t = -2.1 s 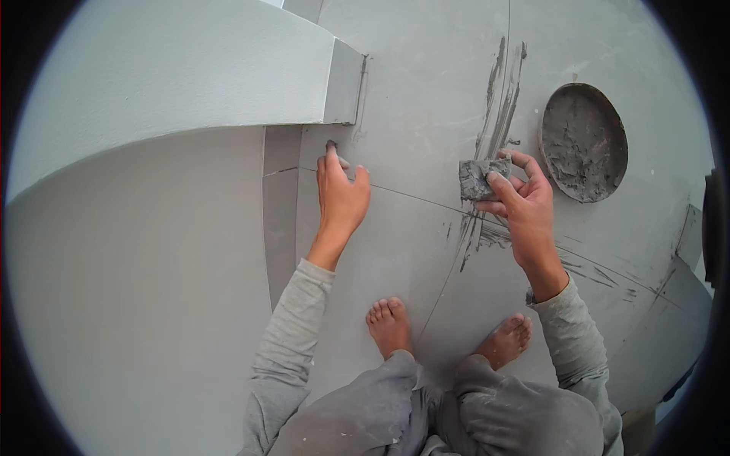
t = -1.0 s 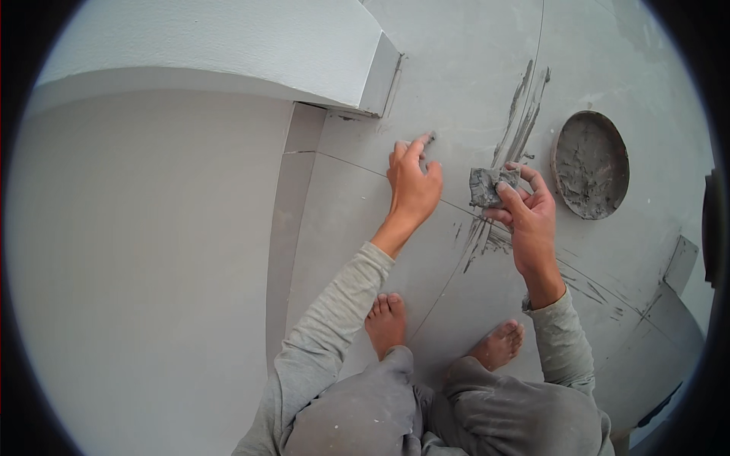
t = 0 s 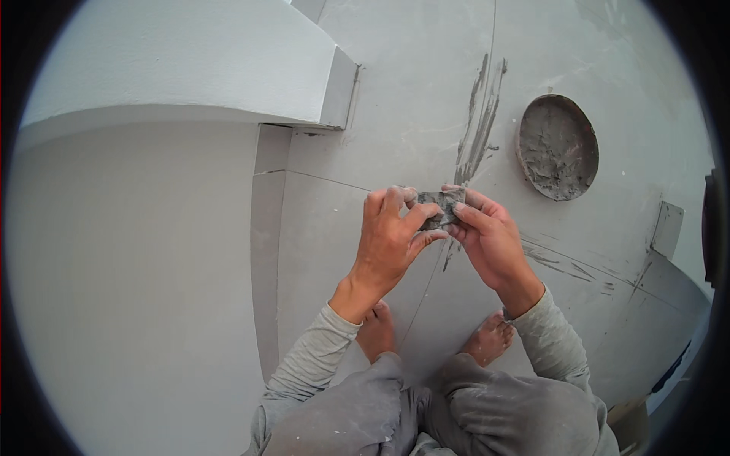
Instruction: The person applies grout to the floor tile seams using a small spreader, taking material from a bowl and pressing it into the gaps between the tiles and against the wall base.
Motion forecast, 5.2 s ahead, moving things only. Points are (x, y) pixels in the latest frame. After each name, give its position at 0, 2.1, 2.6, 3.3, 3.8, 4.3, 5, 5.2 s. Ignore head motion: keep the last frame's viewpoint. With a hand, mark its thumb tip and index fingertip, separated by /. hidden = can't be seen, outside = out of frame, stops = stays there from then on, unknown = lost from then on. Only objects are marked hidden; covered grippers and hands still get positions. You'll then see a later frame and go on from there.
grout-covered rectangular spreader: (440, 210) (476, 197) (488, 197) (485, 198) (491, 201) (492, 203) (499, 206) (502, 207)
small gray grout applicator: (407, 196) hidden (337, 153) (328, 142) (333, 145) (338, 148) (348, 145) (351, 144)
left hand: (442, 236)/(435, 209) (320, 143)/(297, 131) (357, 155)/(330, 138) (338, 153)/(317, 136) (353, 156)/(327, 138) (351, 155)/(335, 141) (370, 156)/(341, 138) (358, 159)/(333, 140)
right hand: (460, 203)/(445, 189) (495, 197)/(484, 177) (505, 197)/(497, 178) (501, 197)/(491, 178) (507, 200)/(498, 178) (508, 202)/(500, 182) (516, 207)/(507, 186) (518, 207)/(510, 187)

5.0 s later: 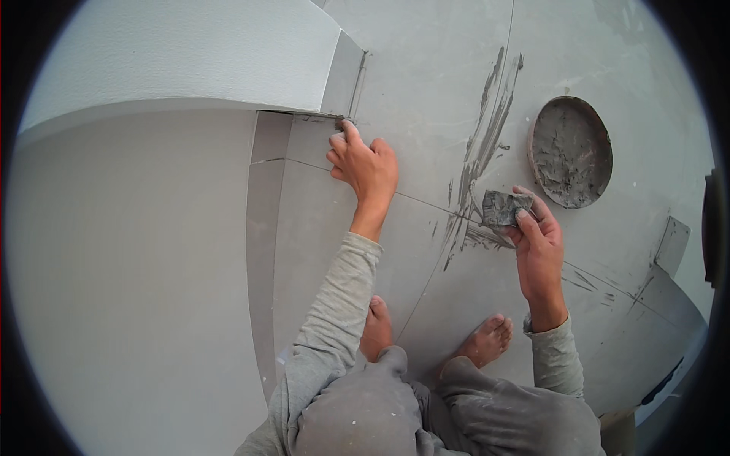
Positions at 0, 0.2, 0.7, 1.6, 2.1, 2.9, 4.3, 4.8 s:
grout-covered rectangular spreader: (505, 209) (507, 209) (508, 206) (514, 209) (511, 208) (513, 208) (452, 205) (366, 205)
left hand: (372, 147)/(343, 127) (360, 150)/(334, 129) (369, 156)/(350, 124) (352, 155)/(346, 123) (338, 162)/(343, 125) (350, 141)/(360, 116) (272, 163)/(281, 154) (262, 163)/(264, 161)
right hand: (522, 210)/(515, 188) (525, 211)/(517, 189) (524, 208)/(517, 185) (531, 211)/(523, 188) (528, 211)/(521, 187) (530, 210)/(523, 186) (469, 203)/(459, 179) (383, 201)/(373, 184)

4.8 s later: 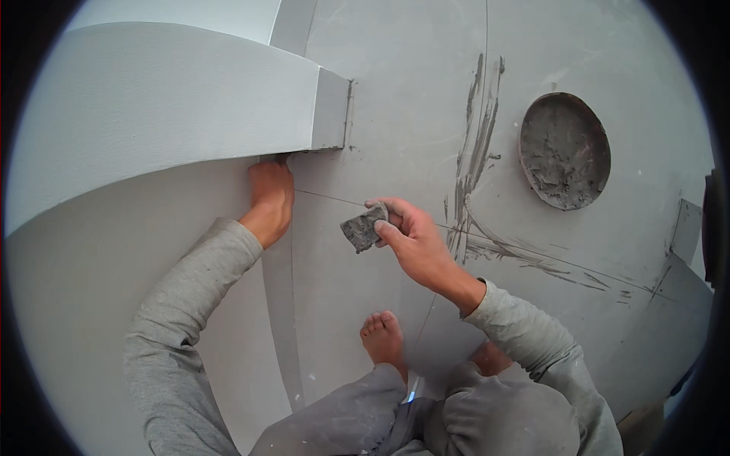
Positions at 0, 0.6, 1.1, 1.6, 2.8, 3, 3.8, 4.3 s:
grout-covered rectangular spreader: (364, 228) (347, 226) (367, 240) (376, 240) (426, 233) (429, 233) (439, 236) (439, 231)
small gray grout applicator: hidden (316, 240) (299, 258) (339, 244) (275, 167) (278, 181) hidden hidden
left hand: (271, 194)/(273, 192) (335, 255)/(345, 227) (334, 272)/(334, 249) (370, 265)/(363, 248) (272, 160)/(269, 157) (274, 173)/(273, 168) (313, 174)/(294, 151) (317, 183)/(295, 161)
right hand: (379, 224)/(369, 208) (361, 220)/(347, 208) (381, 234)/(369, 218) (390, 235)/(381, 219) (438, 230)/(430, 208) (441, 231)/(434, 208) (450, 232)/(444, 212) (452, 229)/(445, 207)

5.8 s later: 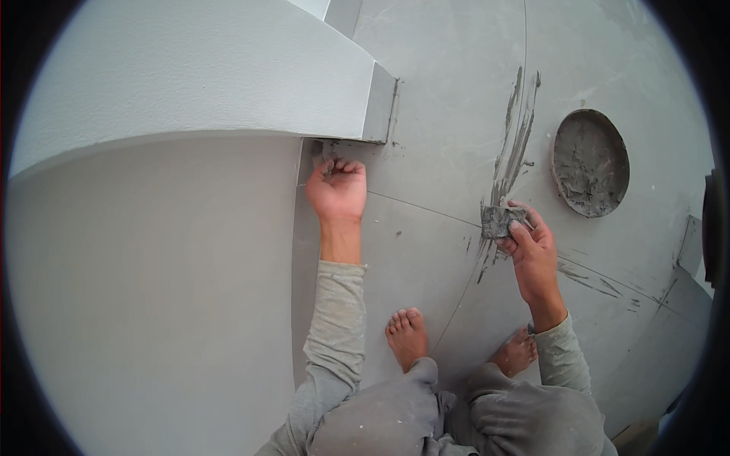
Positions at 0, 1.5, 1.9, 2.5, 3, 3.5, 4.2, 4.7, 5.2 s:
grout-covered rectangular spreader: (503, 221) (474, 228) (461, 247) (482, 232) (483, 238) (499, 237) (474, 242) (477, 243) (485, 247)
small gray grout applicator: (326, 168) (414, 209) (427, 222) (380, 189) (353, 170) (348, 174) (341, 178) (337, 172) (341, 157)
left hand: (330, 162)/(326, 160) (444, 255)/(441, 225) (456, 270)/(444, 243) (334, 190)/(331, 157) (357, 172)/(311, 143) (354, 166)/(323, 139) (351, 190)/(341, 175) (345, 182)/(345, 174) (335, 150)/(332, 146)
right hand: (514, 223)/(508, 203) (488, 229)/(483, 202) (477, 244)/(468, 218) (494, 230)/(488, 205) (493, 237)/(488, 212) (510, 237)/(506, 213) (486, 241)/(481, 215) (487, 242)/(484, 217) (495, 247)/(492, 220)

